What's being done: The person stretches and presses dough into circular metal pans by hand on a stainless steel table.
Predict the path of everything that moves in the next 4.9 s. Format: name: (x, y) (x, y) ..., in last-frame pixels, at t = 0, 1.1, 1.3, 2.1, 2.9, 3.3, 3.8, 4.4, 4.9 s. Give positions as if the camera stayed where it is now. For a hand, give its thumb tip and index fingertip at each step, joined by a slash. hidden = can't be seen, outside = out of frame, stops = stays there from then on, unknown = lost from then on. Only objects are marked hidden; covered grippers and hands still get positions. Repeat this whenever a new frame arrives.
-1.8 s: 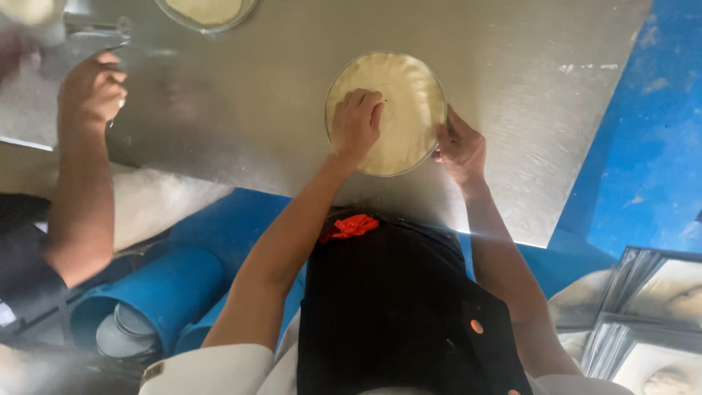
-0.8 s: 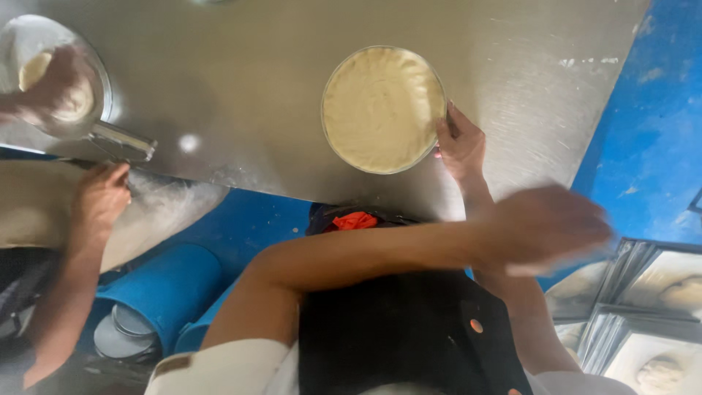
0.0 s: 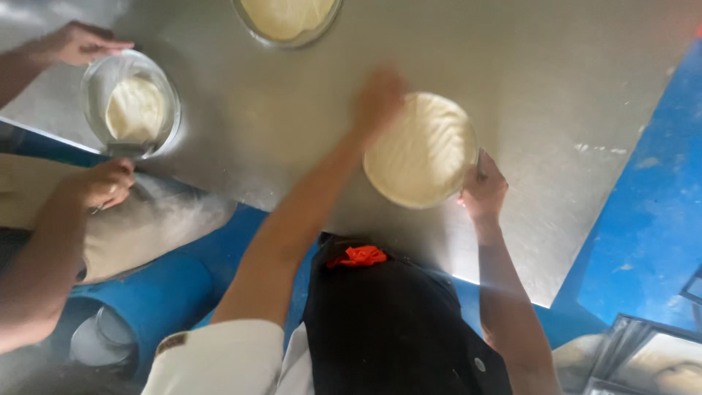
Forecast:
round metal pan with dough: (286, 9) (460, 196) (462, 197) (468, 184) (474, 198) (474, 190) (474, 192) (482, 186) (471, 207)
left hand: (398, 85)/(379, 59) (423, 159)/(432, 143) (421, 160)/(434, 153) (425, 163)/(438, 148) (428, 168)/(437, 156) (425, 172)/(432, 166) (428, 163)/(437, 152) (428, 167)/(436, 161) (424, 173)/(433, 163)
right hand: (471, 160)/(475, 143) (410, 211)/(425, 179) (413, 196)/(422, 171) (428, 169)/(442, 146) (429, 181)/(448, 154) (435, 174)/(448, 150) (426, 189)/(436, 162) (458, 162)/(468, 137) (421, 197)/(432, 173)

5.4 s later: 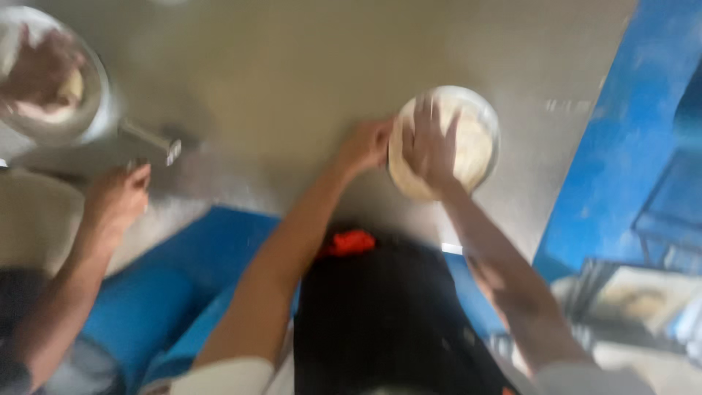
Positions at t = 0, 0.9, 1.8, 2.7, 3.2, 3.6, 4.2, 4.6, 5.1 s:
round metal pan with dough: (443, 143) (447, 139) (450, 142) (450, 128) (443, 137) (446, 140) (442, 131) (444, 138) (445, 138)
left hand: (395, 134)/(403, 126) (394, 119)/(401, 120) (396, 133)/(400, 119) (395, 132)/(402, 123) (391, 132)/(399, 121) (394, 131)/(399, 115) (389, 124)/(396, 117) stops
right hand: (408, 138)/(418, 111) (385, 176)/(396, 143) (408, 160)/(423, 131) (419, 110)/(422, 98) (403, 126)/(416, 102) (408, 125)/(418, 98) (393, 135)/(400, 112) (402, 125)/(410, 100) (411, 113)/(423, 89)

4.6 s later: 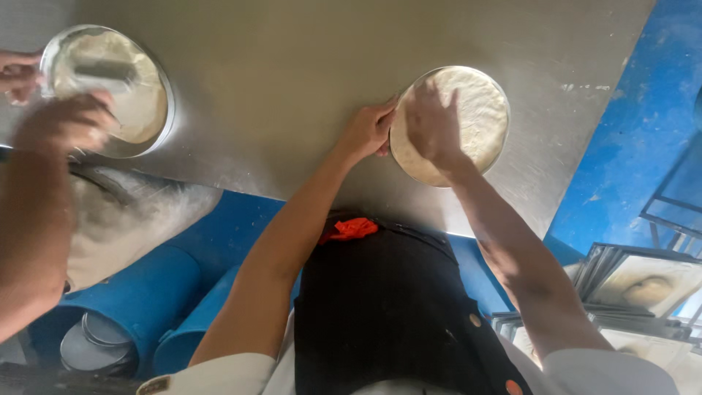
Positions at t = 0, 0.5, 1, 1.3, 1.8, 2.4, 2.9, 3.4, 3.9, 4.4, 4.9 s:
round metal pan with dough: (450, 125) (451, 125) (458, 116) (458, 110) (433, 123) (429, 105) (406, 60) outside outside hidden hidden
round metal pan with dough: (106, 91) (106, 91) (106, 91) (106, 91) (106, 91) (106, 91) (106, 91) outside outside (320, 111) (318, 164)
left hand: (393, 116)/(400, 104) (393, 116)/(400, 108) (397, 117)/(397, 104) (383, 114)/(379, 121) (447, 136)/(456, 93) (426, 80)/(424, 48) (305, 84)/(297, 68) outside (329, 75)/(343, 97) (358, 93)/(364, 77) (359, 98)/(373, 81)
right hand: (407, 112)/(415, 86) (416, 100)/(428, 74) (411, 104)/(426, 77) (419, 92)/(422, 73) (470, 150)/(485, 132) (475, 131)/(487, 121) (462, 6)/(461, 5) (452, 20)/(444, 13) (417, 62)/(416, 52) (383, 164)/(389, 128) (371, 140)/(371, 109)

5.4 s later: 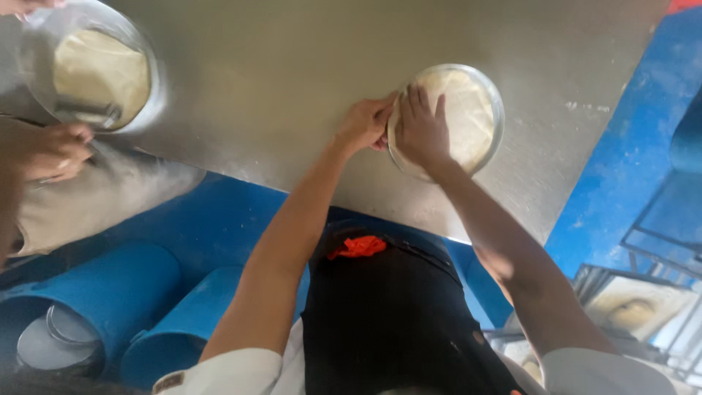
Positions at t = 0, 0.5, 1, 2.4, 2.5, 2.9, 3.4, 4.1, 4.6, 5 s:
round metal pan with dough: (445, 122) (450, 135) (449, 139) (465, 130) (465, 133) (461, 128) (468, 139) (473, 142) (475, 124) (455, 124)
left hand: (390, 106)/(401, 93) (398, 115)/(398, 106) (396, 117)/(405, 111) (403, 119)/(411, 119) (408, 121)/(416, 119) (409, 117)/(413, 117) (412, 119)/(420, 118) (426, 114)/(429, 112) (417, 119)/(421, 99) (400, 108)/(410, 105)
right hand: (399, 117)/(405, 90) (396, 156)/(402, 127) (401, 136)/(409, 114) (421, 117)/(435, 94) (419, 128)/(432, 98) (411, 144)/(420, 119) (425, 126)/(440, 97) (409, 148)/(419, 121) (424, 140)/(436, 114) (407, 140)/(423, 113)

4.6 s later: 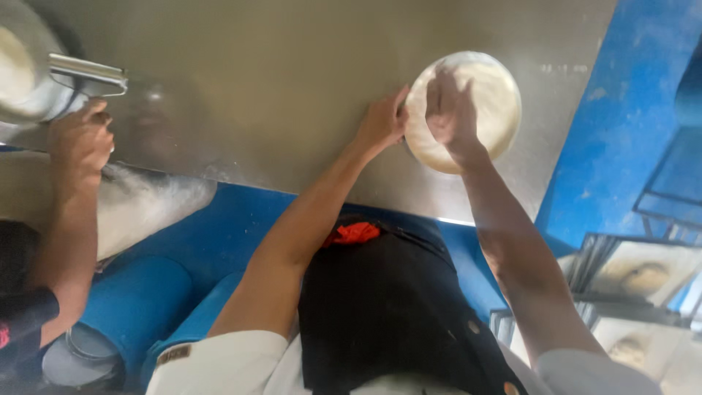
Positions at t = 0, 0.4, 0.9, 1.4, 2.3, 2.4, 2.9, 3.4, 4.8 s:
round metal pan with dough: (462, 112) (440, 115) (439, 120) (439, 129) (433, 131) (434, 131) (407, 125) (424, 133) (488, 3)
left hand: (406, 110)/(408, 89) (386, 102)/(396, 97) (386, 101)/(395, 99) (383, 119)/(393, 95) (383, 109)/(391, 101) (381, 112)/(391, 104) (388, 156)/(370, 132) (412, 172)/(411, 134) (322, 55)/(315, 39)
right hand: (416, 129)/(425, 101) (397, 132)/(411, 103) (392, 121)/(398, 95) (419, 113)/(432, 86) (399, 108)/(403, 90) (401, 103)/(411, 77) (477, 131)/(478, 121) (444, 145)/(448, 120) (499, 83)/(502, 75)

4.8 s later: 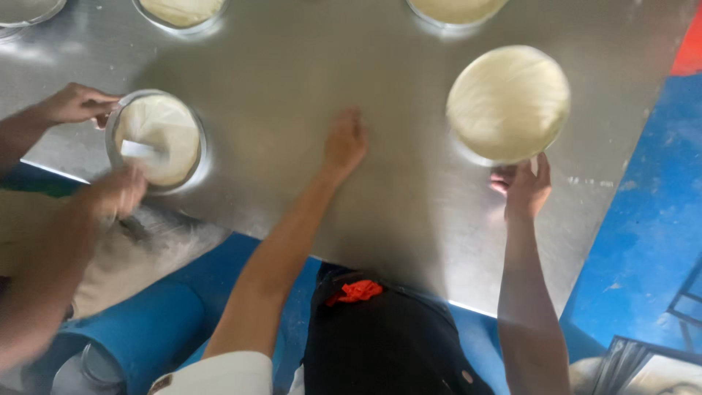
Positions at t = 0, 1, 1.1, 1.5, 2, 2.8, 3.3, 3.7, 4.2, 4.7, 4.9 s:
round metal pan with dough: (508, 104) (519, 69) stops
round metal pan with dough: (180, 4) (449, 181) (458, 193) (457, 199) (458, 206) (454, 200) (457, 178) (462, 179) (463, 190) (460, 181) (460, 189)
left hand: (361, 126)/(356, 111) (398, 198)/(390, 171) (409, 193)/(404, 167) (418, 170)/(421, 178) (415, 174)/(421, 170) (417, 172)/(425, 168) (411, 174)/(415, 150) (411, 178)/(413, 154) (412, 185)/(417, 159) (409, 174)/(417, 149) (412, 173)/(417, 147)
right hand: (523, 163)/(526, 156) (439, 207)/(443, 189) (419, 219)/(429, 191) (418, 199)/(423, 176) (430, 174)/(446, 151) (415, 193)/(423, 168) (426, 207)/(441, 180) (424, 203)/(436, 181) (442, 188)/(448, 169) (431, 201)/(454, 171) (432, 197)/(449, 168)

